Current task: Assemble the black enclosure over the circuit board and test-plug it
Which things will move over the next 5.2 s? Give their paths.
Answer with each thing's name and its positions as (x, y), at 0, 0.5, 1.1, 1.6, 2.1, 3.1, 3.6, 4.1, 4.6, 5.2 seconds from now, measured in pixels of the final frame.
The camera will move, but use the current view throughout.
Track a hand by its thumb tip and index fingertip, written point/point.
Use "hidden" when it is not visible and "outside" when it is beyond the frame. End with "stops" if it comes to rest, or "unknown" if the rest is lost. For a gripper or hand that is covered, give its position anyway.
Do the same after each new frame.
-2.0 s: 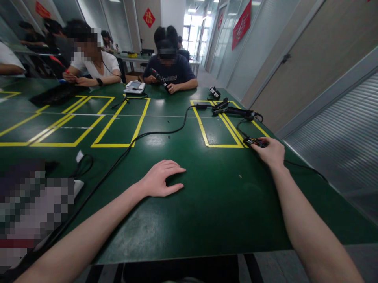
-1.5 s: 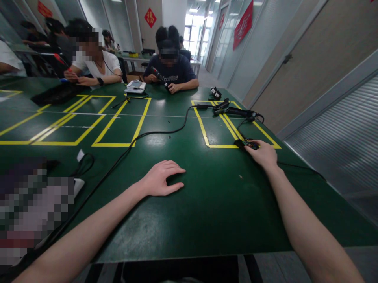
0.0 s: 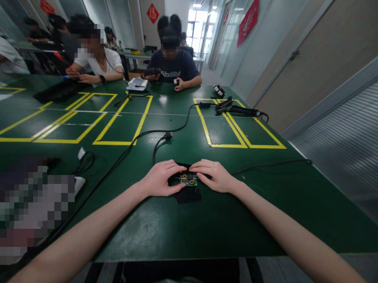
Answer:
circuit board with black power cord: (188, 180) (189, 182) (185, 174) (185, 172) (185, 169) (186, 179) stops
black enclosure bottom shell: (188, 196) (188, 196) (186, 194) (186, 183) stops
left hand: (185, 184)/(188, 172) (183, 178)/(179, 182) (180, 170)/(178, 175) (178, 168)/(176, 172) (169, 157)/(166, 164) (173, 163)/(169, 171) (176, 169)/(171, 176) (176, 170)/(174, 173) (184, 178)/(183, 170) (184, 186)/(182, 173)
right hand: (196, 174)/(188, 175) (196, 182)/(193, 175) (192, 199)/(191, 184) (192, 178)/(192, 173) (198, 169)/(196, 169) (198, 173)/(199, 177) (200, 174)/(205, 182) (199, 176)/(199, 176) (197, 165)/(194, 163) (193, 170)/(192, 163)

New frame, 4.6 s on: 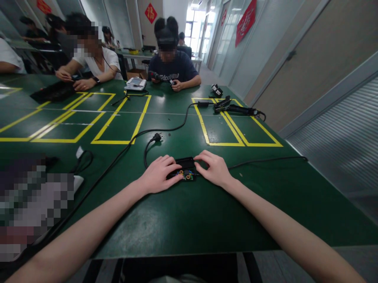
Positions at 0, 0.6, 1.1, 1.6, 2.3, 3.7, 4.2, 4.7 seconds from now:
black enclosure top cover: (185, 163) (187, 164) (187, 167) (185, 172) (184, 172) (188, 172) (180, 169) (184, 171)
left hand: (182, 176)/(181, 169) (182, 184)/(180, 172) (181, 185)/(173, 170) (182, 184)/(179, 171) (184, 180)/(178, 175) (187, 179)/(188, 167) (187, 174)/(179, 172) (187, 177)/(177, 173)
right hand: (195, 163)/(192, 162) (191, 168)/(190, 162) (192, 168)/(193, 166) (193, 176)/(193, 173) (191, 185)/(190, 174) (187, 179)/(188, 171) (191, 175)/(183, 168) (190, 176)/(187, 171)

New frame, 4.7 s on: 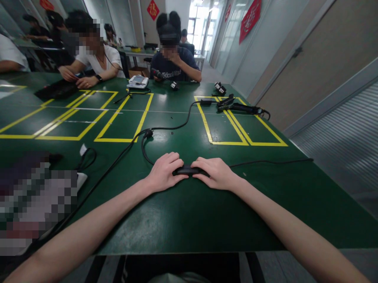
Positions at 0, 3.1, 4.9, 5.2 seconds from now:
circuit board with black power cord: hidden hidden (248, 138) (212, 146)
black enclosure top cover: (187, 170) hidden (255, 142) (219, 148)
black enclosure bottom shell: (187, 175) hidden (240, 139) (206, 150)
left hand: (190, 176)/(179, 171) (181, 168)/(185, 169) stops

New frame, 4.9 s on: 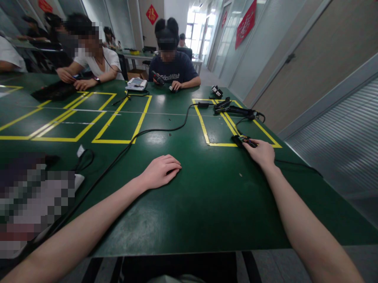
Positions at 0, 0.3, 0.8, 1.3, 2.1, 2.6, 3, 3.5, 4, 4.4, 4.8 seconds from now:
circuit board with black power cord: (245, 140) (209, 147) (185, 179) (186, 173) (185, 172) (185, 171) (183, 169) (184, 165) (185, 174) stops
black enclosure top cover: (250, 143) (216, 149) (187, 168) (186, 163) (184, 162) (183, 160) stops
black enclosure bottom shell: (237, 141) (204, 152) (187, 189) (187, 185) (186, 185) (185, 181) (185, 181) (185, 181) (185, 181) (184, 176) (185, 176)
left hand: (178, 170)/(181, 172) (179, 169)/(183, 168) (185, 187)/(187, 172) (185, 188)/(188, 168) (184, 176)/(181, 170) (174, 170)/(176, 167) (172, 167)/(171, 168) (173, 164)/(170, 169) (174, 170)/(168, 176) (173, 171)/(169, 173) (174, 171)/(171, 172)
right hand: (243, 143)/(247, 141) (211, 152)/(211, 148) (191, 185)/(184, 176) (190, 176)/(185, 171) (191, 177)/(184, 170) (195, 174)/(188, 164) (200, 168)/(199, 169) (199, 164)/(199, 169) (197, 169)/(198, 176) (197, 169)/(193, 172) (199, 169)/(194, 170)

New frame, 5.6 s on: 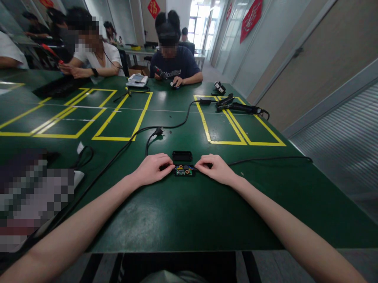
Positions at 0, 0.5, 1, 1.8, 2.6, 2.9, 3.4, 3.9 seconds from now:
black enclosure top cover: (182, 156) (182, 156) (186, 162) (186, 164) (185, 171) stops
left hand: (173, 166)/(170, 170) (173, 165)/(177, 161) (175, 167)/(179, 168) (174, 167)/(172, 166) (178, 179)/(178, 170) (180, 177)/(178, 172) (182, 177)/(181, 169) (185, 179)/(183, 169)
right hand: (194, 166)/(198, 172) (194, 167)/(193, 163) (194, 165)/(192, 160) (195, 167)/(192, 162) (195, 182)/(201, 176) (193, 181)/(194, 174) (190, 178)/(189, 172) (188, 178)/(186, 170)

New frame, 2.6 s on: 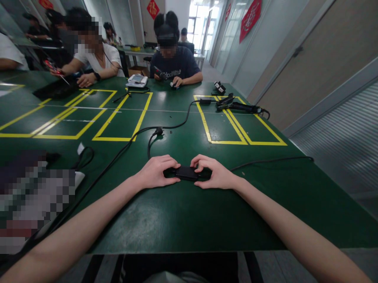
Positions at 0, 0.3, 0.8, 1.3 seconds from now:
right hand: (196, 182)/(202, 176) (194, 181)/(194, 174) (191, 178)/(190, 172) (189, 178)/(187, 170)

